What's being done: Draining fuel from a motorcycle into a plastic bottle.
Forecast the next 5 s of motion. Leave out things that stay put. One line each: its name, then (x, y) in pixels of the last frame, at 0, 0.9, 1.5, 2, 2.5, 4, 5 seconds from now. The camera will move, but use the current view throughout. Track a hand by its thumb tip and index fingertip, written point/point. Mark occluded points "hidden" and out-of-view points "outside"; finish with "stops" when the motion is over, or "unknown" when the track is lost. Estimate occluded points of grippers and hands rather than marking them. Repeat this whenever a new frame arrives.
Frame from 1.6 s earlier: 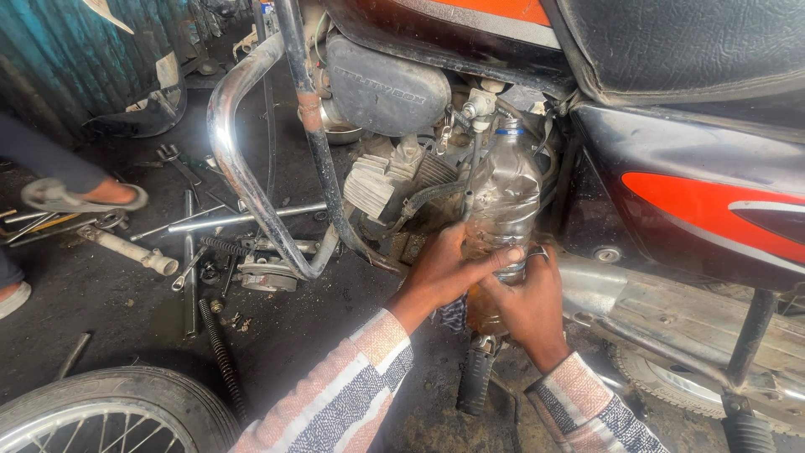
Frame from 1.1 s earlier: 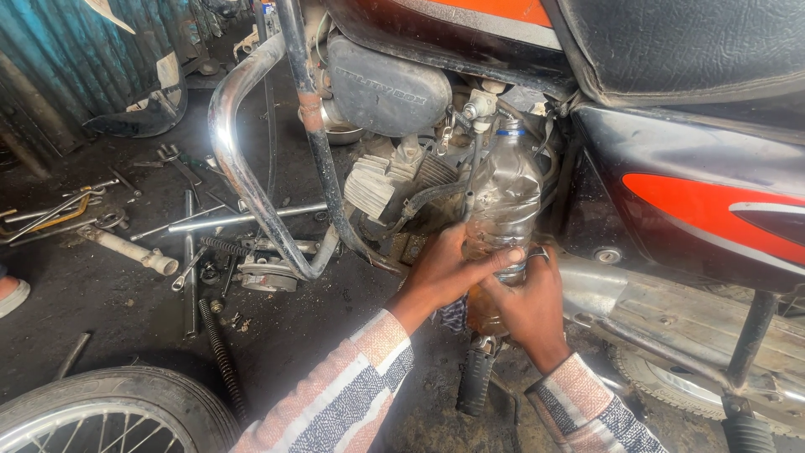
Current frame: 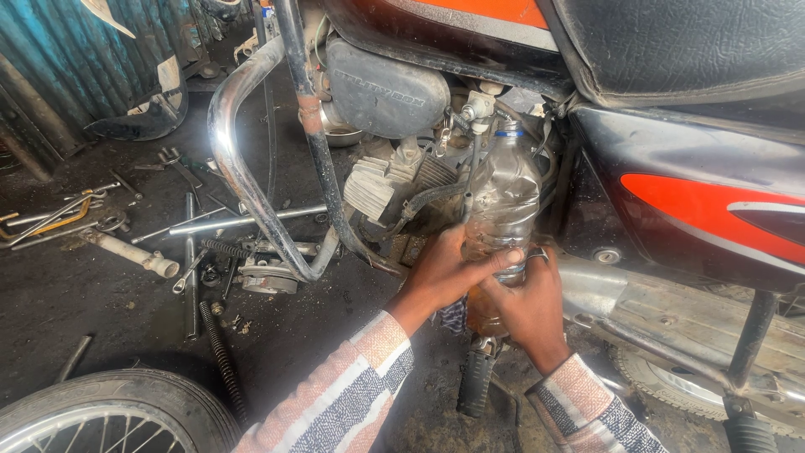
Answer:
clear plastic bottle with blue neck ring: (499, 229) (499, 230) (498, 229) (498, 229) (500, 230) (485, 221) (486, 232)

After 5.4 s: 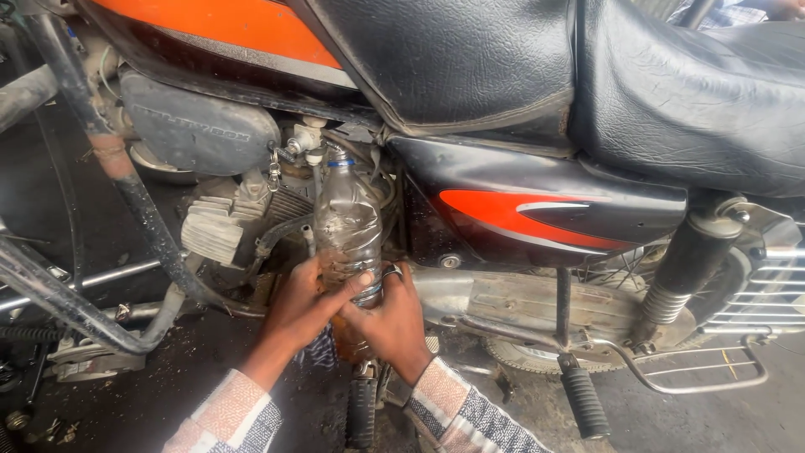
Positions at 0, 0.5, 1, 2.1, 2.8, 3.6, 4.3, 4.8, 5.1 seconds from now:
right hand: (335, 302)/(367, 275) (337, 302)/(372, 279) (334, 302)/(372, 279) (340, 304)/(366, 275) (348, 304)/(380, 287) stops

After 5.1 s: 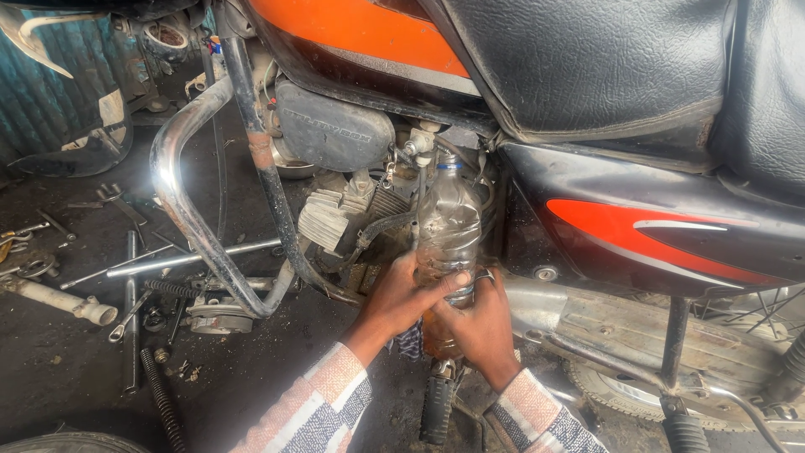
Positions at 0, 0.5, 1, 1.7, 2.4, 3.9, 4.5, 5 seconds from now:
clear plastic bottle with blue neck ring: (448, 254) (448, 253) (449, 254) (449, 253) (450, 253) (451, 248) (457, 242) (436, 225)
left hand: (466, 284)/(450, 263) (466, 286)/(451, 265) (467, 286)/(451, 263) (466, 284)/(452, 262) (467, 284)/(452, 263) (461, 266)/(458, 253) (465, 257)/(457, 240) (449, 256)/(448, 248)
right hand: (431, 296)/(463, 285) (431, 295)/(465, 285) (434, 297)/(464, 284) (433, 297)/(462, 276) (434, 296)/(463, 279) (439, 286)/(465, 269) (445, 281)/(474, 276) (428, 275)/(460, 253)

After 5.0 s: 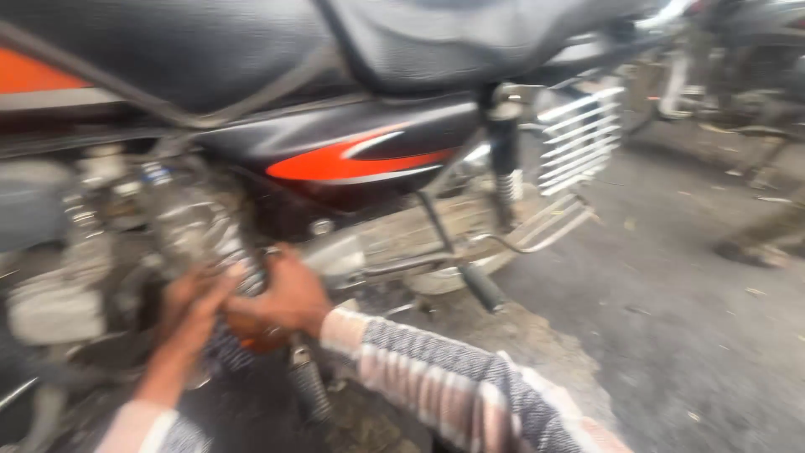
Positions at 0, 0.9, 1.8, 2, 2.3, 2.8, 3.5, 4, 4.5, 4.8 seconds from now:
clear plastic bottle with blue neck ring: (214, 252) (245, 240) (229, 260) (229, 260) stops
left hand: (242, 273)/(243, 267) (267, 259)/(267, 250) (232, 272)/(239, 265) (232, 272)/(241, 264) (234, 271)/(246, 264) stops
right hand: (230, 302)/(257, 264) (257, 295)/(295, 279) (235, 304)/(265, 280) (235, 307)/(260, 282) (240, 305)/(271, 285) stops

